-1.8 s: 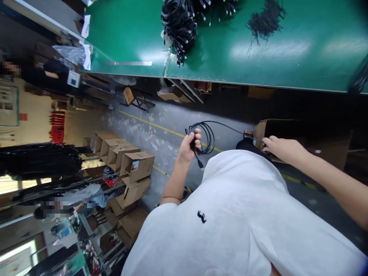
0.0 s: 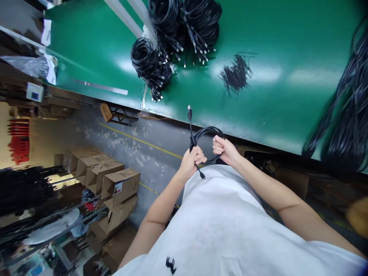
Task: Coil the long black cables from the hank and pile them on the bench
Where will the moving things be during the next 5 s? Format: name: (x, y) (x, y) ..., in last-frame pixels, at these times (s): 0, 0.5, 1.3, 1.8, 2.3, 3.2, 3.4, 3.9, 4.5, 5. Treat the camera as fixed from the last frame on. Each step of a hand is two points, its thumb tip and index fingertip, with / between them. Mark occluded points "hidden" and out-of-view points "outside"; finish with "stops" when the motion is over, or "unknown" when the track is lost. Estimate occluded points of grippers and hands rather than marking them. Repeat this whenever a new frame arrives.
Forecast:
long black cable: (207, 143) (203, 124) (220, 109) (227, 114) (226, 115) (210, 113) (211, 119) (216, 123) (218, 114) (223, 101)
black twist tie: hidden (245, 89) (264, 93) (227, 107) (225, 116) (217, 115) hidden hidden hidden hidden
left hand: (198, 142)/(198, 154) (203, 119)/(203, 128) (220, 105)/(216, 112) (223, 100)/(223, 117) (227, 108)/(221, 120) (217, 118)/(218, 122) (221, 126)/(221, 131) (226, 126)/(225, 127) (223, 115)/(232, 95) (228, 109)/(226, 90)
right hand: (216, 135)/(216, 142) (245, 88)/(245, 89) (261, 98)/(259, 99) (233, 102)/(232, 110) (223, 118)/(225, 125) (221, 119)/(219, 121) (223, 124)/(217, 125) (227, 123)/(225, 125) (227, 103)/(227, 104) (230, 101)/(228, 103)

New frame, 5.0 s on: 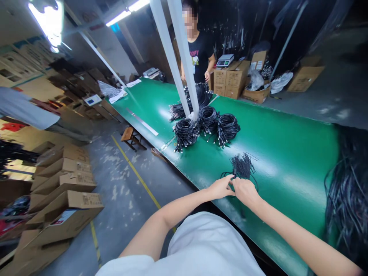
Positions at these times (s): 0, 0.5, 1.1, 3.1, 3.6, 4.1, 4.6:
long black cable: (231, 182) (230, 183) (233, 181) (240, 199) (244, 192) (238, 179) (234, 113)
left hand: (234, 192)/(236, 176) (235, 188)/(237, 179) (229, 188)/(231, 189) (234, 185)/(232, 183) unknown
right hand: (236, 185)/(235, 186) (238, 182)/(237, 185) (231, 184)/(229, 187) (262, 194)/(256, 185) (247, 184)/(247, 183) unknown

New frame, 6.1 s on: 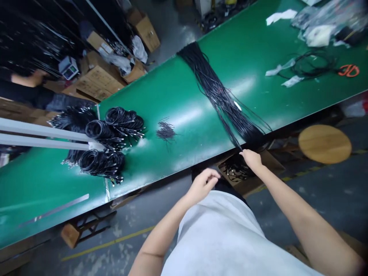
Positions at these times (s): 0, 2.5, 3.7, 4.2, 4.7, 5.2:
long black cable: (237, 144) (206, 265) (183, 229) outside outside outside
left hand: (216, 177)/(218, 177) (190, 269)/(195, 260) outside outside outside outside
right hand: (239, 152)/(243, 157) (236, 259)/(245, 257) (218, 202)/(213, 193) (216, 202)/(214, 197) unknown

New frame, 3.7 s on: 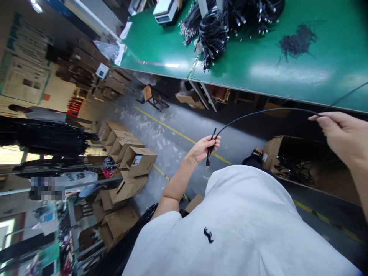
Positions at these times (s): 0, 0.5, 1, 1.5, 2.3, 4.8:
long black cable: (259, 112) (225, 145) (207, 140) (243, 148) (230, 152) (219, 112)
left hand: (217, 140)/(219, 138) (207, 138)/(214, 143) (188, 132)/(193, 126) (238, 150)/(243, 152) (218, 137)/(224, 145) (201, 104)/(204, 100)
right hand: (317, 121)/(309, 117) (293, 130)/(287, 131) unknown

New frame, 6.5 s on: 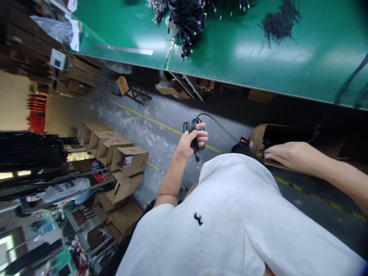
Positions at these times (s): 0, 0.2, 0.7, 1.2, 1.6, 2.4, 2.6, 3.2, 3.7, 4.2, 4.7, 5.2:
long black cable: (196, 134) (212, 138) (213, 146) (201, 143) (230, 156) (223, 138) (225, 135) (237, 153) (229, 133) (233, 136) (238, 157) (233, 156)
left hand: (197, 129)/(201, 125) (224, 143)/(227, 143) (203, 138)/(213, 131) (211, 141)/(215, 139) (238, 171)/(242, 175) (224, 136)/(226, 139) (220, 131)/(223, 134) (235, 146)/(233, 153) (227, 133)/(228, 136) (226, 131)/(226, 142) (234, 148)/(237, 154) (226, 154)/(225, 156)
right hand: (269, 153)/(271, 155) (242, 156)/(244, 158) (280, 126)/(279, 126) unknown

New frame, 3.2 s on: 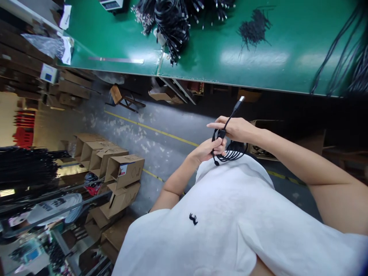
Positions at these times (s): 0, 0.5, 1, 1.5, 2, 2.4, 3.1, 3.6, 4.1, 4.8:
long black cable: (229, 144) (219, 125) (223, 128) (229, 146) (225, 147) (220, 116) (232, 106) (230, 82) (229, 64) (216, 77)
black twist tie: hidden hidden hidden hidden hidden hidden hidden (265, 35) (268, 64) (216, 83)
left hand: (225, 136)/(224, 144) (217, 124)/(218, 128) (216, 124)/(217, 134) (223, 136)/(228, 144) (217, 145)/(218, 149) (214, 113)/(216, 122) (228, 91)/(228, 108) (228, 78)/(228, 93) (228, 61)/(229, 75) (213, 79)/(217, 84)
right hand: (224, 130)/(212, 128) (222, 122)/(226, 127) (224, 120)/(227, 120) (226, 133)/(224, 131) (233, 143)/(236, 151) (228, 109)/(227, 116) (227, 109)/(228, 108) (255, 47)/(254, 52) (265, 64)/(263, 67) (217, 84)/(217, 89)

